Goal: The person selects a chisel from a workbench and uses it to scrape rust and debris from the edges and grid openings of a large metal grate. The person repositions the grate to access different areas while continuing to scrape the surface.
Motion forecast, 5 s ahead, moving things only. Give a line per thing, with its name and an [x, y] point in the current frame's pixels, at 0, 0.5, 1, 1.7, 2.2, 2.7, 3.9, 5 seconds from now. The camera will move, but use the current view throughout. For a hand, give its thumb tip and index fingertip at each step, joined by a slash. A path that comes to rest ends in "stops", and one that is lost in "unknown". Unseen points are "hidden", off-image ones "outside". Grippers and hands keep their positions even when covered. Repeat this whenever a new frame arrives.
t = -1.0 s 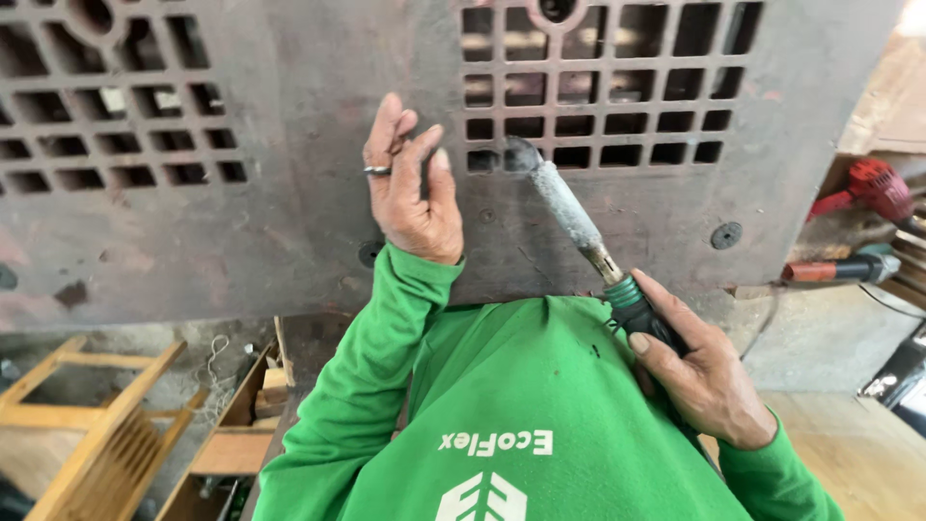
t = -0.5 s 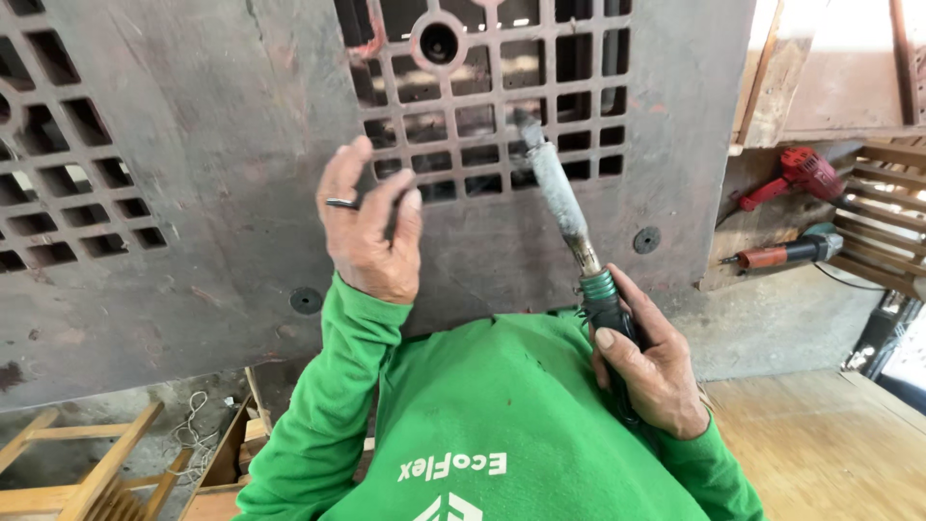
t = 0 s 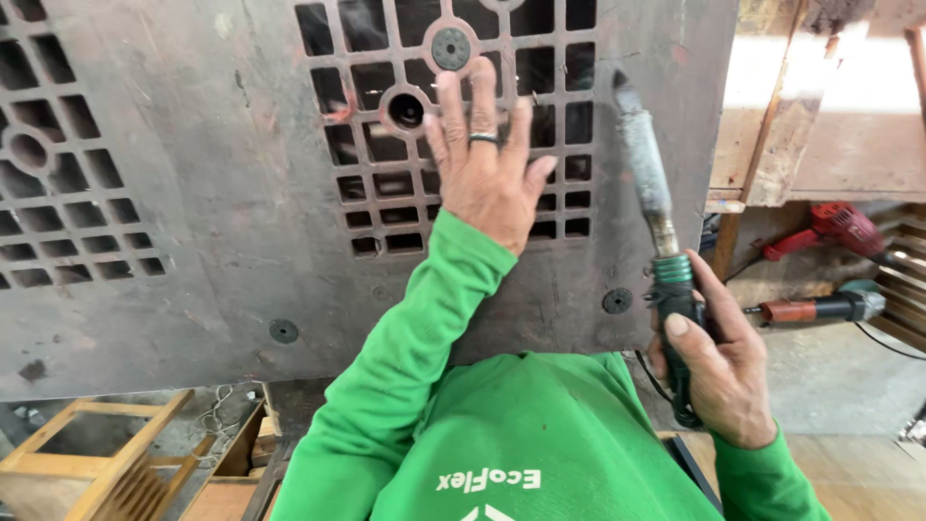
chisel-tipped soldering iron with green and black handle: [663, 243] [699, 209] [713, 213] [570, 283] [558, 355] [508, 448] [535, 497] [594, 493]
left hand: [550, 165]/[527, 107] [633, 122]/[597, 31] [642, 234]/[642, 158] [455, 400]/[451, 397] [458, 373]/[448, 345] [446, 421]/[445, 397] [476, 463]/[474, 439] [403, 295]/[413, 266]
right hand: [672, 325]/[688, 258] [709, 285]/[718, 229] [713, 295]/[728, 229] [601, 358]/[594, 279] [574, 431]/[571, 362] [529, 516]/[527, 451] outside/[552, 489] outside/[594, 502]

